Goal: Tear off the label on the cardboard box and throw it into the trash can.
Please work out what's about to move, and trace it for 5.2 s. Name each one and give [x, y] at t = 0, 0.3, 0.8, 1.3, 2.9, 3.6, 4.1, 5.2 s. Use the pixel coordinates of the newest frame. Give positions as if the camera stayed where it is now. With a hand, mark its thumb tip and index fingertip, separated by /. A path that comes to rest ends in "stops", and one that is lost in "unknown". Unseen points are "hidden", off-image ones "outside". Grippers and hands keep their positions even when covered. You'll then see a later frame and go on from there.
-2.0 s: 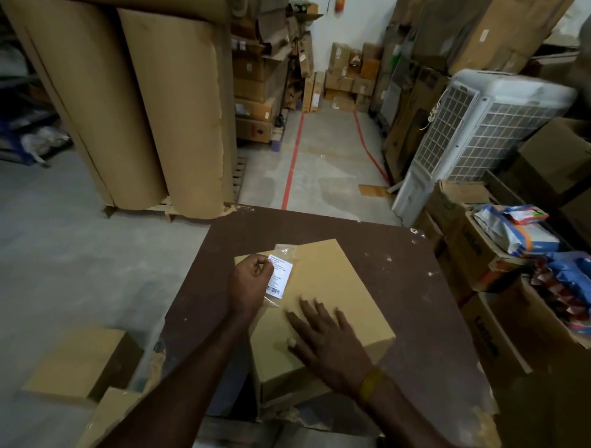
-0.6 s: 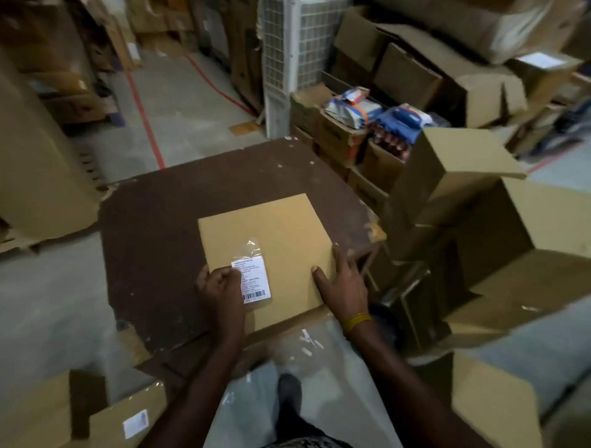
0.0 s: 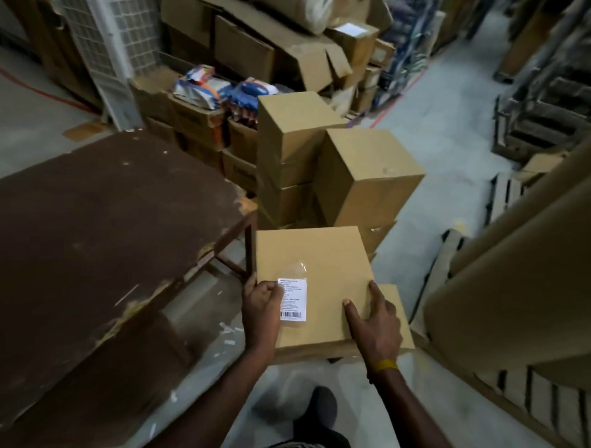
brown cardboard box: [316, 291] [379, 290] [404, 279] [402, 278] [346, 305] hidden hidden hidden
white barcode label: [292, 299] [356, 296] [383, 280] [333, 296] [283, 287] hidden hidden hidden
left hand: [282, 284]/[284, 292] [347, 286]/[350, 289] [373, 274]/[378, 274] [323, 294]/[326, 294] [279, 302]/[276, 305] [182, 422]/[178, 421] outside outside
right hand: [348, 301]/[374, 283] [405, 302]/[421, 295] [422, 294]/[437, 286] [370, 291]/[370, 282] [285, 308]/[286, 309] [197, 408]/[196, 407] outside outside

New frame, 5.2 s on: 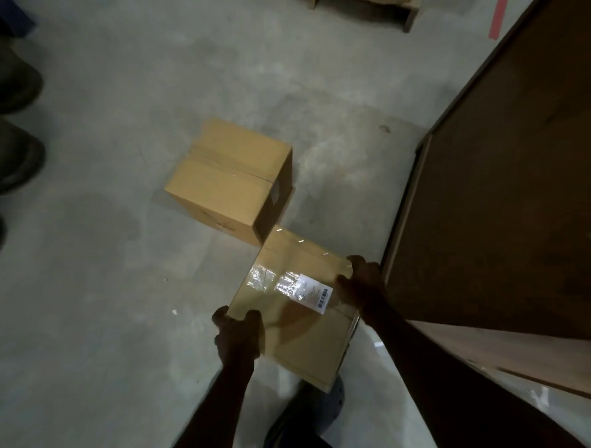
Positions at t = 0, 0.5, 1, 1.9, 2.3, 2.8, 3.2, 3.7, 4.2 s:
taped brown cardboard box: [294, 307] outside hidden hidden hidden hidden hidden hidden hidden

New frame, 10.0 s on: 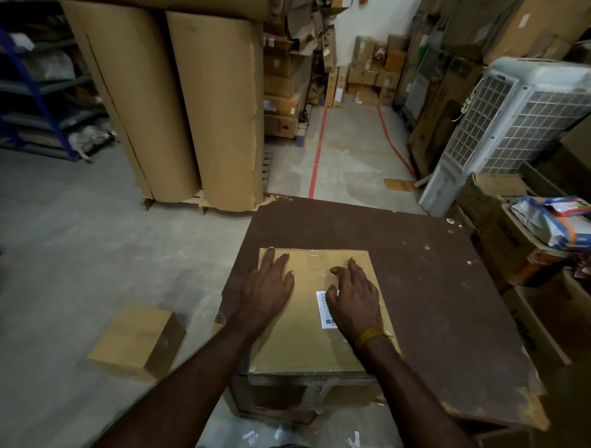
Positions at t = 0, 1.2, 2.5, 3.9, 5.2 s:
white barcode label: [325, 309] [325, 309] [330, 313] [336, 305] [303, 276]
left hand: [292, 269]/[284, 249] [291, 270]/[284, 250] [291, 272]/[284, 253] [324, 297]/[326, 301] [292, 267]/[294, 264]
right hand: [334, 287]/[334, 272] [335, 288]/[330, 274] [337, 284]/[334, 286] [364, 289]/[349, 280] [317, 344]/[322, 305]

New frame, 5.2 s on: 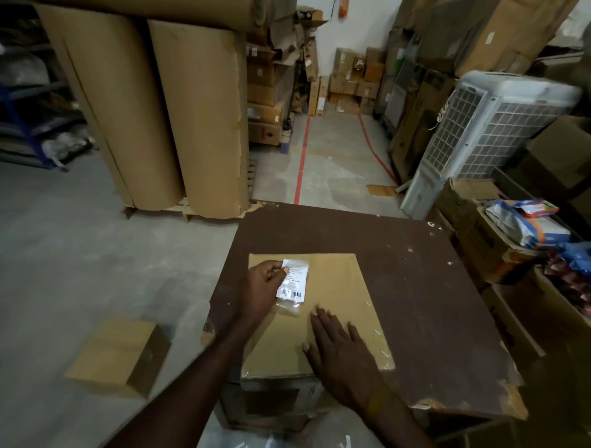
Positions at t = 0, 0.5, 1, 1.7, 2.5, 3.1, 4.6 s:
right hand: [310, 346]/[313, 308] [311, 343]/[310, 308] [307, 321]/[314, 295] [303, 343]/[307, 307] [297, 312]/[307, 288] [323, 356]/[321, 314] [302, 336]/[308, 303]

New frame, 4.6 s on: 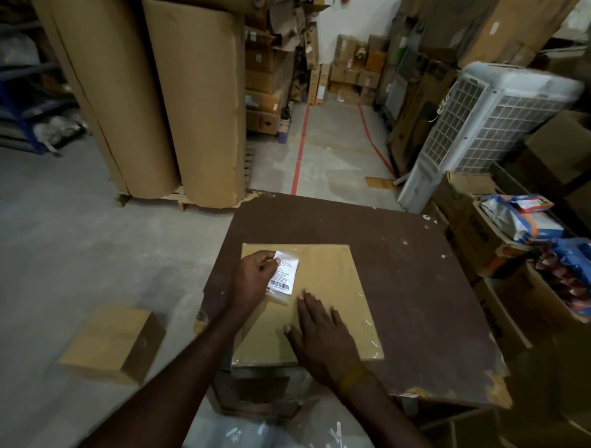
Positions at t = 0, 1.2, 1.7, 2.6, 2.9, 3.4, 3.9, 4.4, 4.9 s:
taped brown cardboard box: [302, 310] [302, 310] [302, 310] [302, 310] [302, 310] [302, 310] [298, 318] outside outside
white barcode label: [283, 273] [283, 272] [282, 273] [284, 272] [284, 269] [285, 268] [276, 314] [295, 438] outside
left hand: [275, 261]/[276, 258] [274, 261]/[275, 257] [275, 260]/[275, 256] [275, 260]/[276, 259] [278, 257]/[277, 261] [274, 257]/[275, 270] [266, 300]/[263, 309] [286, 411]/[278, 433] outside
right hand: [293, 325]/[300, 293] [303, 347]/[307, 306] [301, 325]/[304, 291] [322, 294]/[330, 279] [307, 310]/[311, 277] [305, 325]/[307, 297] [342, 326]/[364, 302] outside outside

